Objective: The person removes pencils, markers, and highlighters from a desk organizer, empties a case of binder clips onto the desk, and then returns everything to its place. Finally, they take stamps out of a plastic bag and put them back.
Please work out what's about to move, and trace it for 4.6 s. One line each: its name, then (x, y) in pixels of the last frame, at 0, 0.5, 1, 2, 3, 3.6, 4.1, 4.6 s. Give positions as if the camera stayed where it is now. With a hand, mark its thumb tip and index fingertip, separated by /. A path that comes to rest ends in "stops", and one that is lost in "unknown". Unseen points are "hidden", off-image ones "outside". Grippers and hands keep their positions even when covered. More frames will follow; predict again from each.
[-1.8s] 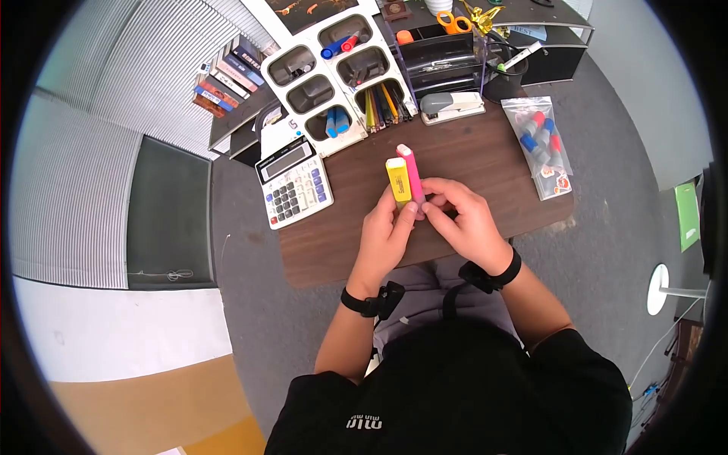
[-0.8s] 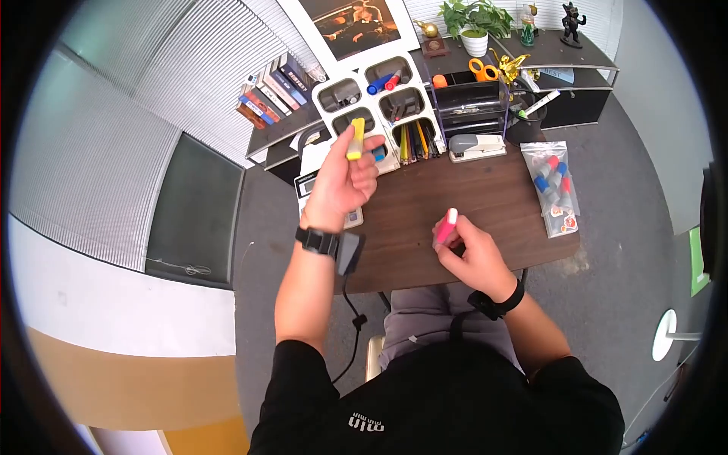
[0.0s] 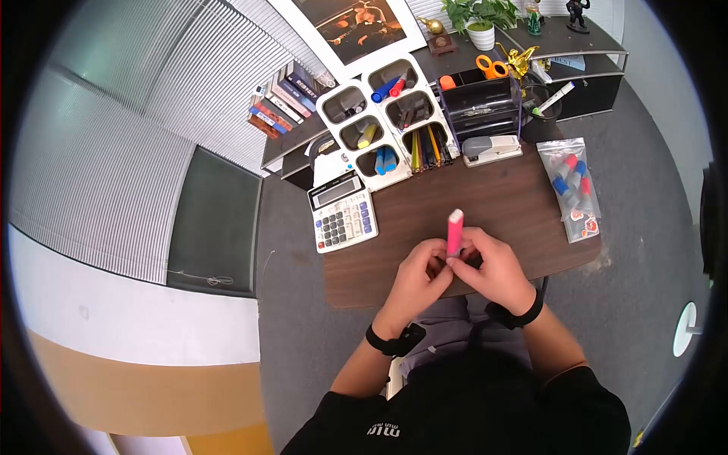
pink highlighter: (454, 235) (371, 194) (350, 152) (357, 140) stops
blue highlighter: (380, 162) (380, 162) (380, 162) (376, 183) (439, 223) (436, 239) (441, 231) (438, 221)
blue highlighter: (390, 159) (390, 159) (390, 159) (384, 189) (453, 226) (437, 232) (459, 241) (447, 234)
left hand: (449, 264)/(449, 245) (373, 222)/(381, 225) (333, 153)/(346, 167) (369, 206)/(364, 196) (444, 259)/(452, 247) (444, 262)/(440, 224) (440, 258)/(441, 227) (443, 255)/(430, 231)

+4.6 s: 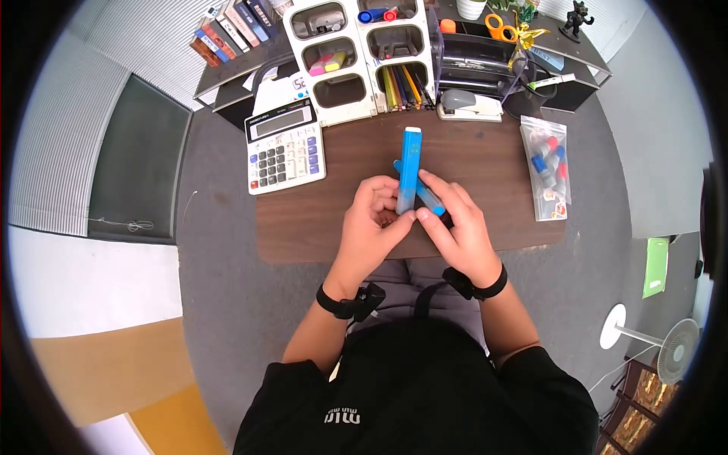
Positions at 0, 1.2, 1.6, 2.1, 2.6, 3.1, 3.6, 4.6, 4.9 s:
blue highlighter: (408, 171) (397, 170) (385, 164) (341, 106) (352, 93) stops
blue highlighter: (420, 188) (415, 172) (403, 192) (400, 199) (408, 195) (409, 174) (329, 125) (338, 96) (338, 96)
left hand: (408, 211)/(396, 180) (406, 215)/(395, 183) (363, 192)/(357, 171) (338, 117)/(324, 115) (348, 123)/(341, 115) (417, 209)/(419, 203) (308, 153)/(318, 148) (359, 127)/(364, 118) (380, 99)/(412, 120)
right hand: (421, 213)/(426, 174) (419, 219)/(425, 188) (420, 216)/(425, 186) (424, 218)/(428, 198) (429, 213)/(435, 193) (425, 216)/(430, 196) (420, 222)/(423, 206) stops

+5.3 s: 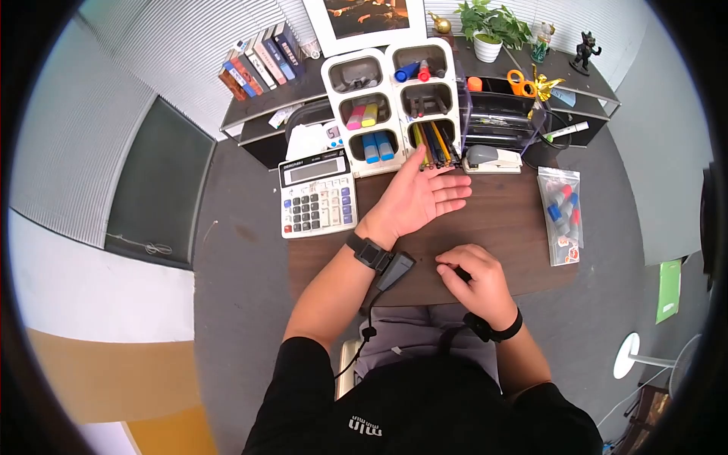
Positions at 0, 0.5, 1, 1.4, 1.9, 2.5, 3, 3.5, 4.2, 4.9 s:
bunch of colored pencils: (433, 146) (433, 146) (427, 148) (428, 147) (435, 151) (434, 151) (440, 152) (433, 160) (468, 207) (477, 236)
left hand: (417, 142)/(458, 167) (408, 144)/(451, 161) (413, 153)/(439, 150) (417, 156)/(435, 153) (421, 158)/(443, 162) (420, 155)/(445, 160) (414, 151)/(442, 156) (412, 148)/(436, 145) (453, 200)/(483, 223) (469, 203)/(489, 249)
right hand: (443, 268)/(445, 261) (456, 254)/(457, 237) (429, 179)/(422, 141) (434, 176)/(422, 157) (438, 178)/(435, 159) (435, 179)/(432, 156) (446, 173)/(455, 136) (432, 182)/(424, 147) (462, 244)/(458, 213) (461, 247)/(467, 230)

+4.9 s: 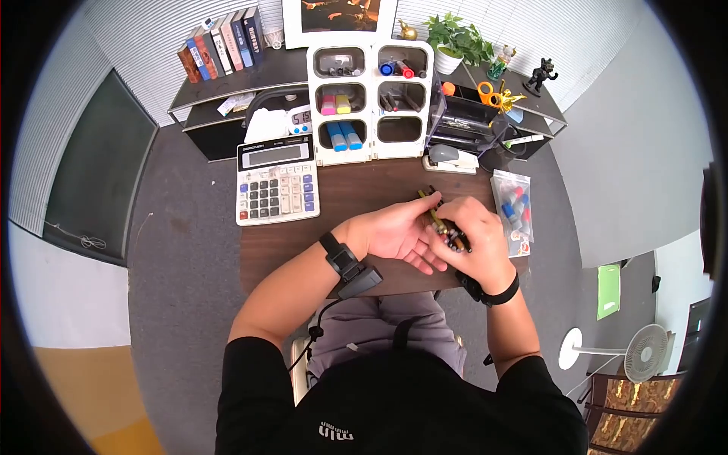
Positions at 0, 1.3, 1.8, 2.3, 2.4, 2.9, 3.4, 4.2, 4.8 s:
bunch of colored pencils: (446, 224) (431, 186) (428, 171) (427, 190) (427, 192) (426, 191) (402, 172) (360, 216) (375, 217)
left hand: (436, 195)/(454, 239) (434, 212)/(436, 189) (425, 209)/(423, 197) (430, 230)/(423, 224) (428, 231)/(423, 227) (435, 219)/(436, 212) (428, 188)/(419, 190) (352, 194)/(375, 203) (360, 200)/(379, 194)
right hand: (433, 234)/(442, 216) (417, 183)/(421, 148) (416, 159)/(411, 142) (427, 172)/(422, 156) (428, 172)/(419, 154) (424, 152)/(404, 140) (424, 147)/(398, 144) (387, 175)/(383, 196) (392, 226)/(406, 219)

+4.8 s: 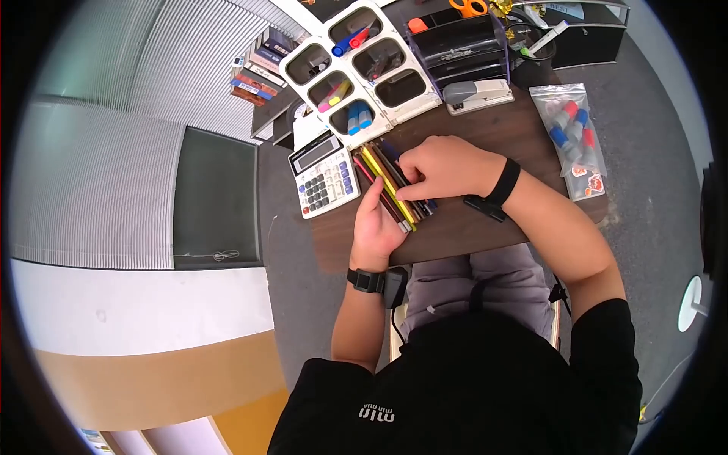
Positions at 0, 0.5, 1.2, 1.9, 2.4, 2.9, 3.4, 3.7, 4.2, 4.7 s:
dark blue pencil: hidden hidden hidden hidden (398, 169) (407, 136) (402, 107) (394, 105) stops
left hand: (376, 176)/(399, 161) (382, 177)/(405, 162) (377, 176)/(400, 160) (373, 175)/(397, 159) (361, 178)/(388, 157) stops
right hand: (405, 194)/(425, 181) (420, 184)/(433, 178) (406, 109)/(394, 123) (397, 183)/(415, 177) (404, 182)/(413, 178) (404, 141)/(410, 155) (398, 133)/(387, 134) (399, 142)/(386, 130) (401, 142)/(400, 145) (410, 187)/(419, 185)

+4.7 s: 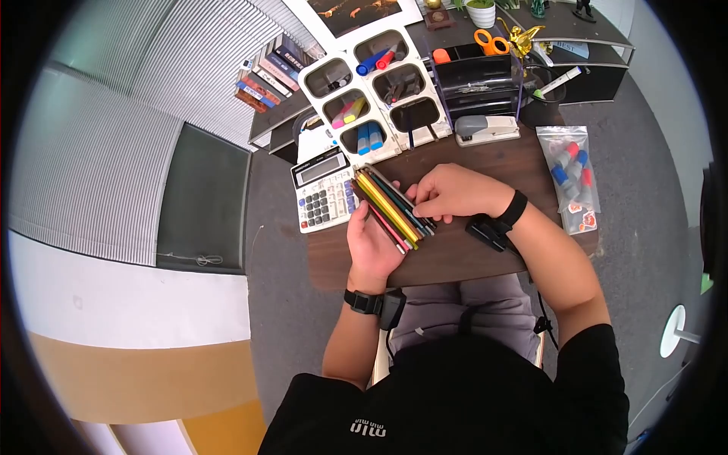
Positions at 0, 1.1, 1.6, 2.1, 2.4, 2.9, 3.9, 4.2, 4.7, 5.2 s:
black pencil: (404, 200) (411, 147) (419, 131) stops
dark pencil with white eraser: hidden hidden (400, 203) (402, 200) (410, 174) (415, 135) stops
dark green pencil: hidden hidden hidden (397, 202) (397, 202) (397, 202) (416, 156) (423, 134) (431, 123) (431, 123)
right hand: (417, 212)/(425, 210) (417, 159)/(405, 171) (407, 185)/(400, 187) (413, 212)/(415, 209) (413, 184)/(416, 195) (414, 153)/(399, 160) (420, 157)/(416, 171) (427, 132)/(425, 154) (402, 207)/(413, 219) (412, 221)/(416, 221)

